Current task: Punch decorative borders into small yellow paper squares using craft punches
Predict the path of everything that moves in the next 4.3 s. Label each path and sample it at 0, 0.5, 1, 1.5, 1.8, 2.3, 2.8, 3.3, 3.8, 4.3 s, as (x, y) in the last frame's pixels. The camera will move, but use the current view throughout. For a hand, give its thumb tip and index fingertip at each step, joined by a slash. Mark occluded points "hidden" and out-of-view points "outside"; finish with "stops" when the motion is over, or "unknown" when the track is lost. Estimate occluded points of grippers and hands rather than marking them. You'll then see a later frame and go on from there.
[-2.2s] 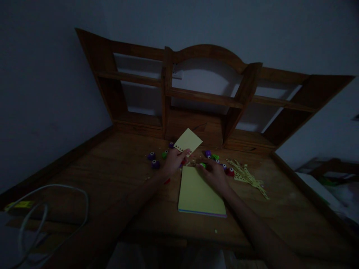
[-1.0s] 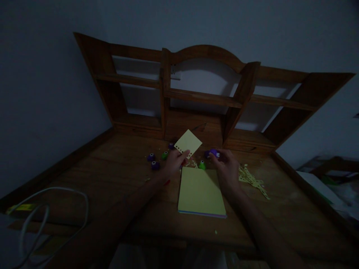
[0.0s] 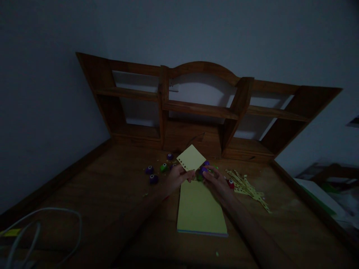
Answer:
left hand: (195, 172)/(194, 171) (194, 169)/(192, 169) (188, 163)/(188, 170) (190, 166)/(189, 170) (192, 167)/(190, 174) (193, 169)/(192, 170) unknown

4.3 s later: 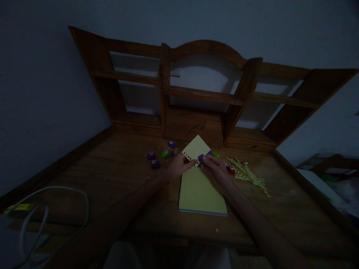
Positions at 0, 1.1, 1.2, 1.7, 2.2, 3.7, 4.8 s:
small yellow paper square: (196, 150) (197, 153) (196, 153) (196, 151) (194, 153) (189, 146) (195, 151)
left hand: (197, 162)/(198, 157) (199, 164)/(200, 157) (199, 161)/(200, 157) (207, 166)/(207, 155) (206, 165)/(205, 156) (191, 149)/(195, 152) (196, 154)/(200, 154)

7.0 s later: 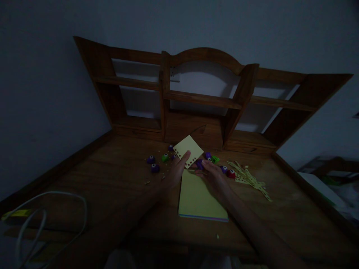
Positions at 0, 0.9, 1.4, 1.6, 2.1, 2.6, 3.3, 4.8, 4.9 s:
purple craft punch: (199, 164) (208, 163) (213, 161) (215, 160) (212, 159) (219, 155) (220, 162) hidden hidden
left hand: (190, 152)/(194, 152) (186, 149)/(190, 151) (186, 149)/(192, 152) (186, 149)/(194, 154) (189, 152)/(194, 153) (186, 150)/(194, 157) (187, 152)/(191, 154) (188, 153)/(191, 164) (188, 152)/(191, 164)
right hand: (204, 163)/(199, 162) (212, 158)/(205, 159) (218, 154)/(208, 162) (221, 154)/(208, 162) (218, 153)/(205, 155) (226, 154)/(218, 153) (221, 158)/(221, 161) (213, 159)/(207, 152) (212, 158)/(207, 152)

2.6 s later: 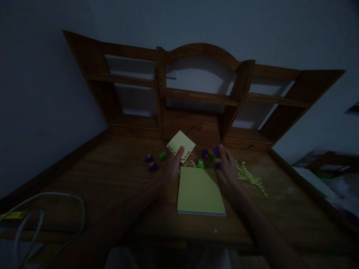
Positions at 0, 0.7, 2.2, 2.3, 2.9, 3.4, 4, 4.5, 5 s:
small yellow paper square: (181, 146) (182, 147) (184, 146) (184, 146) (184, 146) (183, 148) (185, 148) (186, 148) (189, 149)
purple craft punch: (217, 152) (217, 159) hidden hidden (219, 161) stops
purple craft punch: (205, 153) (205, 153) (204, 154) (204, 153) (217, 141) (202, 154) (201, 155) stops
left hand: (183, 148)/(191, 154) (184, 149)/(189, 151) (185, 150)/(188, 161) (185, 150)/(188, 161) (184, 150)/(187, 160) (186, 152)/(187, 157) (189, 153)/(189, 158) (190, 154)/(190, 159) (191, 155)/(191, 163)
right hand: (222, 150)/(215, 150) (219, 155)/(219, 157) (210, 156)/(204, 149) (210, 155)/(204, 149) (219, 143)/(217, 138) (205, 159)/(205, 151) (203, 159)/(202, 152) stops

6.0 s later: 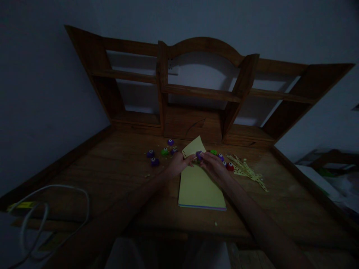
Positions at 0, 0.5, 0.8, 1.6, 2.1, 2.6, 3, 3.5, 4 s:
small yellow paper square: (194, 149) (194, 148) (194, 150) (193, 149) (194, 150) (190, 148) stops
left hand: (196, 156)/(196, 157) (195, 156)/(195, 159) (195, 157)/(195, 160) (196, 154)/(199, 153) (204, 163)/(204, 156) (198, 154)/(201, 152) (192, 149)/(195, 147) stops

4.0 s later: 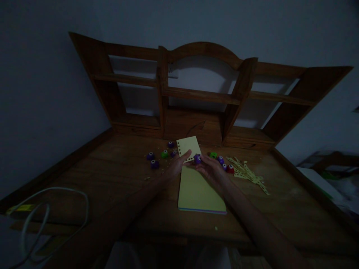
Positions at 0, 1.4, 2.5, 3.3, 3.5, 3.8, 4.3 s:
left hand: (191, 151)/(194, 151) (193, 154)/(196, 151) (200, 160)/(201, 156) (189, 148)/(194, 151) (189, 148)/(194, 151) (189, 148)/(193, 150) (194, 153)/(195, 151)

